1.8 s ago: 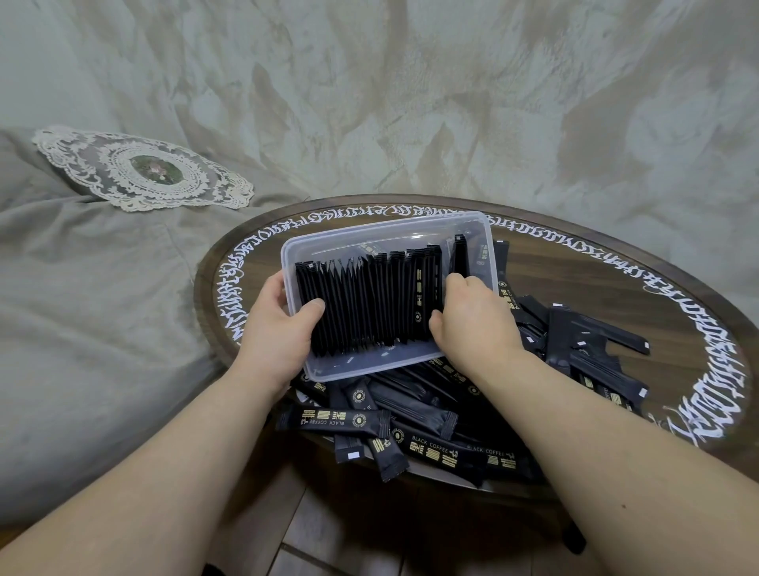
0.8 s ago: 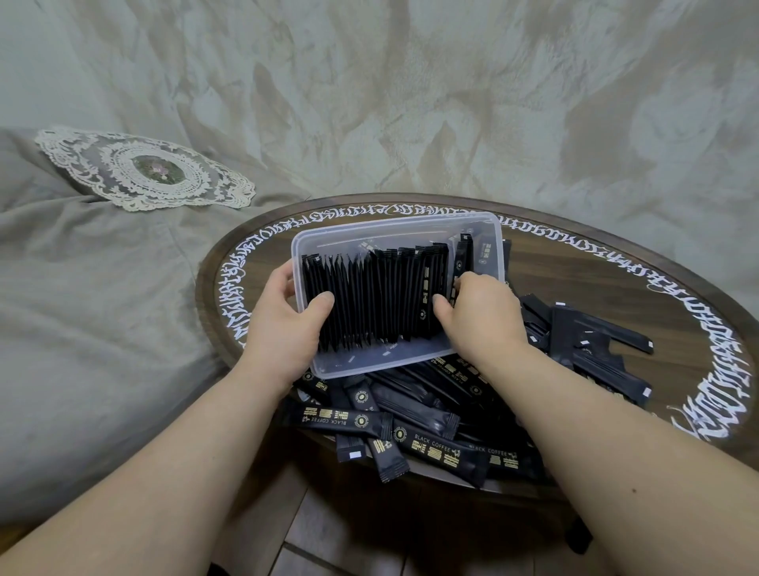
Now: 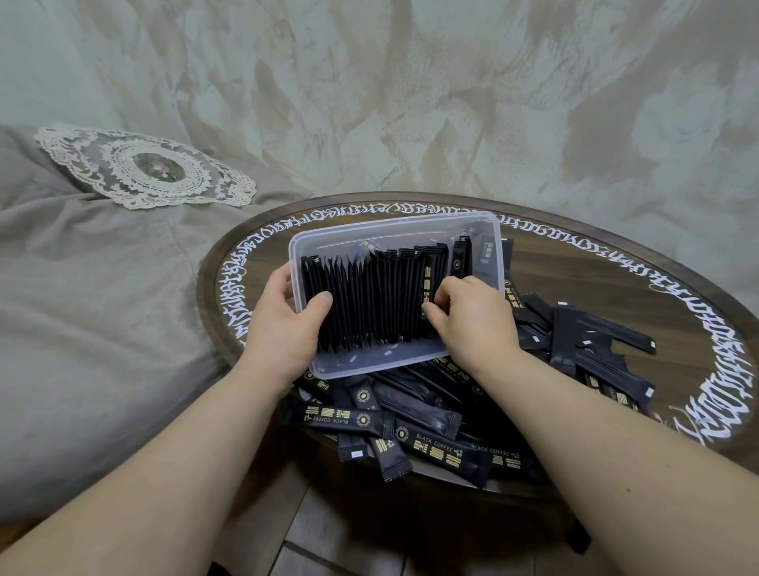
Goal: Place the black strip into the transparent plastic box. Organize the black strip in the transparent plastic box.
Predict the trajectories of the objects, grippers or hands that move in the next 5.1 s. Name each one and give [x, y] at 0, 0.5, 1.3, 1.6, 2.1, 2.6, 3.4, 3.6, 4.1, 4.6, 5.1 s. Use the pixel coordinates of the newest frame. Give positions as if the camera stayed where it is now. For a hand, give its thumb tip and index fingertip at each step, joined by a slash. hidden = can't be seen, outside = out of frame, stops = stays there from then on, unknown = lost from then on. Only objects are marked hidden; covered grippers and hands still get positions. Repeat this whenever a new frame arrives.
transparent plastic box: [396, 295] [402, 294] [401, 290] [392, 286] [358, 259] [355, 266] stops
large bunch of black stick packets: hidden hidden hidden hidden hidden hidden hidden hidden [467, 338] [444, 344] [428, 360]
small bunch of black stick packets: hidden hidden hidden hidden hidden hidden hidden hidden [393, 382] [405, 377] [379, 359]
left hand: [323, 293]/[310, 260] [328, 292]/[312, 258] [335, 283]/[311, 257] [329, 284]/[308, 265] [290, 268]/[281, 269] [299, 281]/[293, 269] [372, 432]/[372, 361] [407, 408]/[394, 345] [400, 428]/[392, 333] [420, 396]/[405, 327] [399, 388]/[374, 322]
right hand: [425, 297]/[438, 300] [429, 297]/[446, 297] [411, 309]/[414, 290] [409, 296]/[408, 276] [461, 275]/[451, 278] [449, 264]/[440, 272] [432, 428]/[435, 336] [444, 432]/[440, 338] [460, 351]/[459, 307] [451, 349]/[438, 323] [410, 397]/[435, 312]

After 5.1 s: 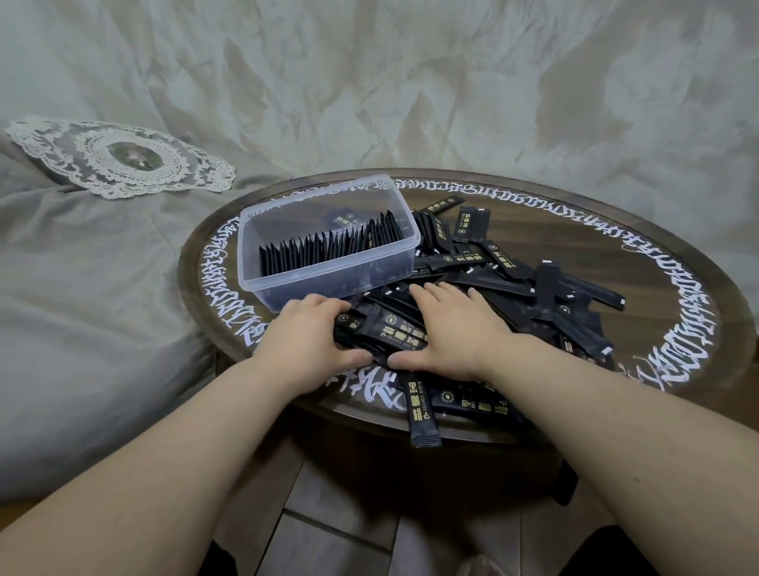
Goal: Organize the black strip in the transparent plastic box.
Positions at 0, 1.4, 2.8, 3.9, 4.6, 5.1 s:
large bunch of black stick packets: [403, 327] [445, 281] [437, 293] [445, 253] [318, 172] [325, 192]
small bunch of black stick packets: [356, 328] [408, 377] [331, 320] [379, 275] [263, 193] [260, 221]
left hand: [375, 353]/[351, 294] [421, 375]/[400, 374] [335, 339]/[319, 308] [386, 283]/[388, 264] [262, 195]/[250, 223] [266, 235]/[248, 258]
right hand: [385, 361]/[410, 281] [447, 313]/[440, 303] [450, 316]/[433, 266] [456, 281]/[443, 232] [312, 200]/[314, 184] [322, 217]/[324, 197]

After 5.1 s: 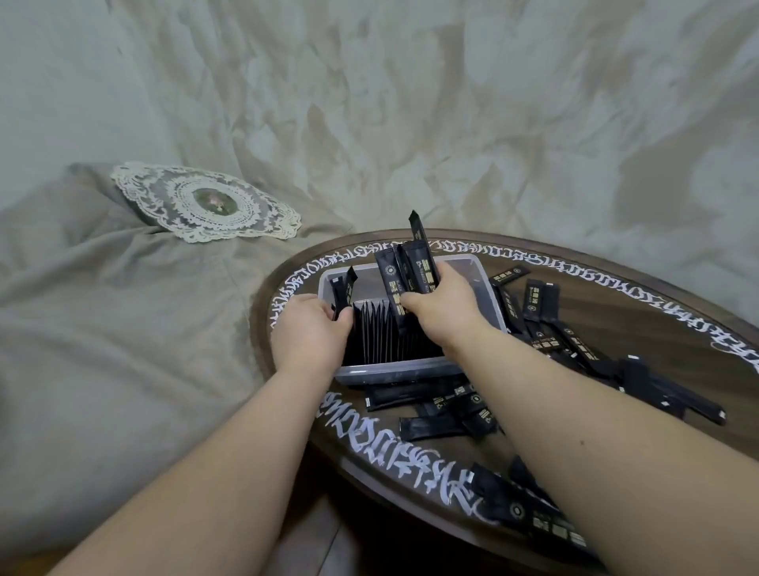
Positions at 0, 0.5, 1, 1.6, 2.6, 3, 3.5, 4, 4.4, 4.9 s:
transparent plastic box: [407, 321] [426, 348] [434, 353] [432, 357] [430, 361] [434, 359] [436, 359] [429, 357] stops
large bunch of black stick packets: [409, 271] [414, 320] [418, 351] [406, 359] [407, 376] [404, 376] [397, 378] stops
small bunch of black stick packets: [343, 293] [350, 338] [363, 350] [355, 357] [359, 363] hidden hidden hidden hidden hidden
few black stick packets: hidden hidden hidden hidden hidden [426, 369] [425, 360] [498, 364] [502, 373] [496, 383]
left hand: [345, 305]/[329, 330] [362, 338]/[343, 350] [381, 342]/[325, 280] [374, 341]/[322, 299] [379, 349]/[334, 315] [379, 340]/[341, 318] [387, 341]/[335, 311] [379, 338]/[327, 309] stops
right hand: [404, 295]/[407, 274] [404, 339]/[413, 316] [412, 357]/[428, 330] [388, 365]/[415, 341] [420, 376]/[434, 380] [434, 376]/[437, 376] [427, 376]/[437, 362] [503, 379]/[519, 380] [505, 388]/[525, 386] [493, 394]/[529, 408]

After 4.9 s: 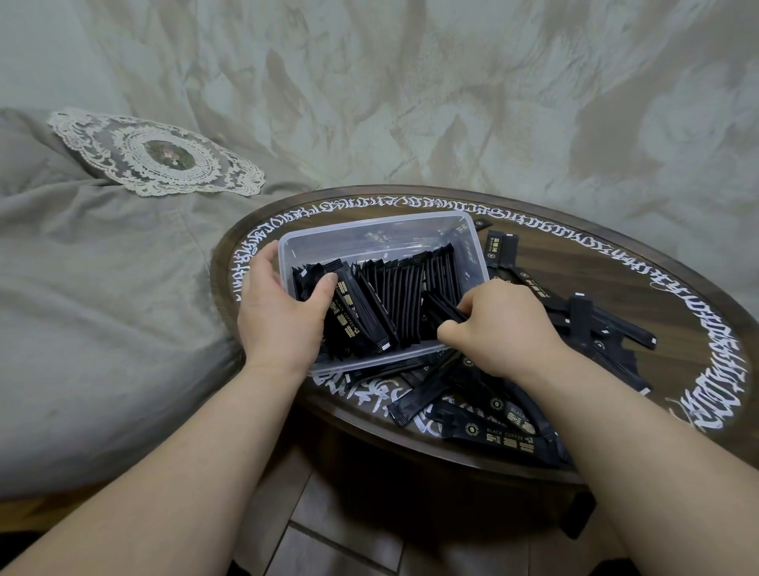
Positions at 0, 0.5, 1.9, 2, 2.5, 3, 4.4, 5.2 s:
few black stick packets: [448, 310] [442, 299] [442, 296] [441, 296] [415, 284] [409, 295] [415, 295] hidden
right hand: [446, 322]/[477, 330] [442, 304]/[456, 312] [446, 299]/[459, 306] [445, 301]/[461, 310] [415, 297]/[429, 307] [411, 297]/[421, 310] [417, 294]/[427, 301] [385, 307]/[386, 307]

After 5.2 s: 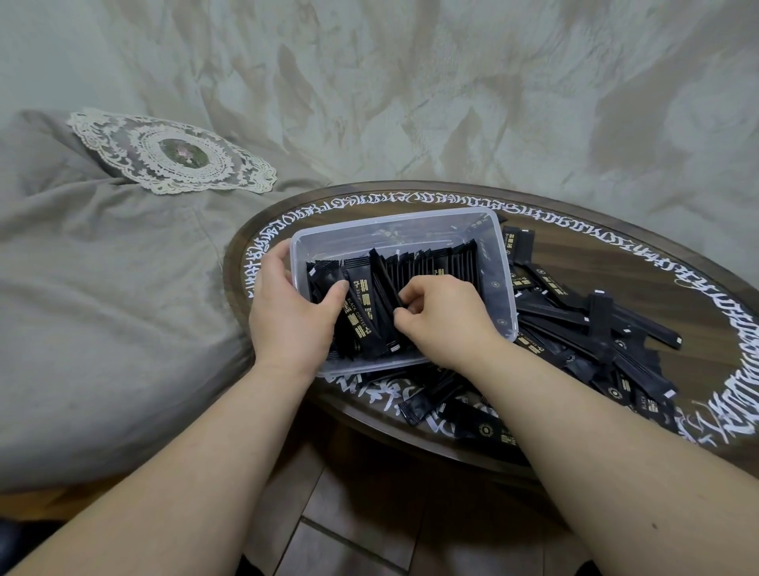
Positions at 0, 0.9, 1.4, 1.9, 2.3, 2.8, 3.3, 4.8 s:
black coffee stick packet: [388, 286] [385, 280] [386, 301] [441, 266] [457, 280] [439, 284] [437, 286] [444, 290]
right hand: [397, 304]/[397, 304] [380, 288]/[386, 292] [385, 293]/[392, 276] [445, 278]/[447, 282] [460, 289]/[471, 307] [438, 285]/[451, 286] [440, 289]/[451, 285] [442, 294]/[452, 312]

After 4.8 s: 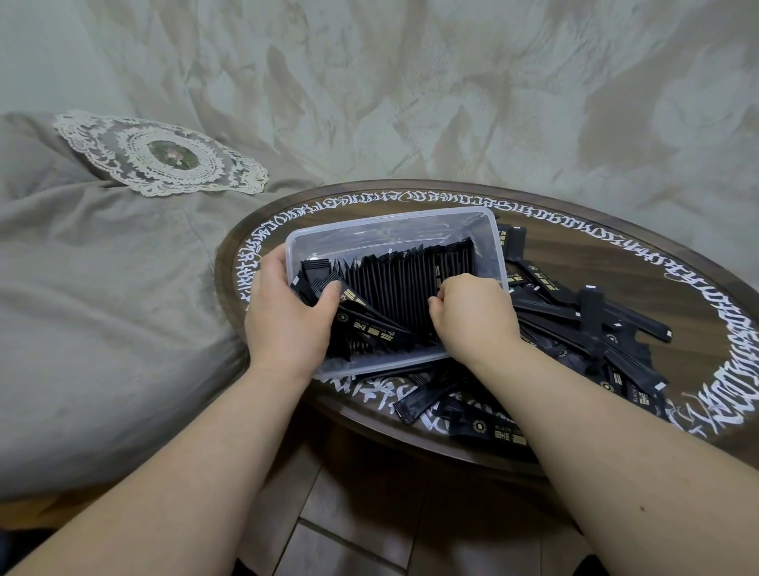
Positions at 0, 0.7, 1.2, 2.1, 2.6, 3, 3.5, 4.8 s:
pair of black stick packets: hidden hidden hidden [363, 315] [374, 304] [398, 275] [425, 267] [436, 282]
left hand: [337, 279]/[298, 247] [335, 277]/[297, 246] [330, 276]/[292, 246] [330, 275]/[293, 244] [332, 274]/[273, 220] [327, 275]/[285, 223] [322, 275]/[283, 229] [322, 275]/[284, 229]
right hand: [434, 291]/[445, 309] [449, 305]/[454, 310] [439, 301]/[448, 295] [375, 320]/[380, 315] [392, 317]/[389, 309] [414, 290]/[416, 293] [439, 282]/[439, 273] [435, 274]/[447, 245]

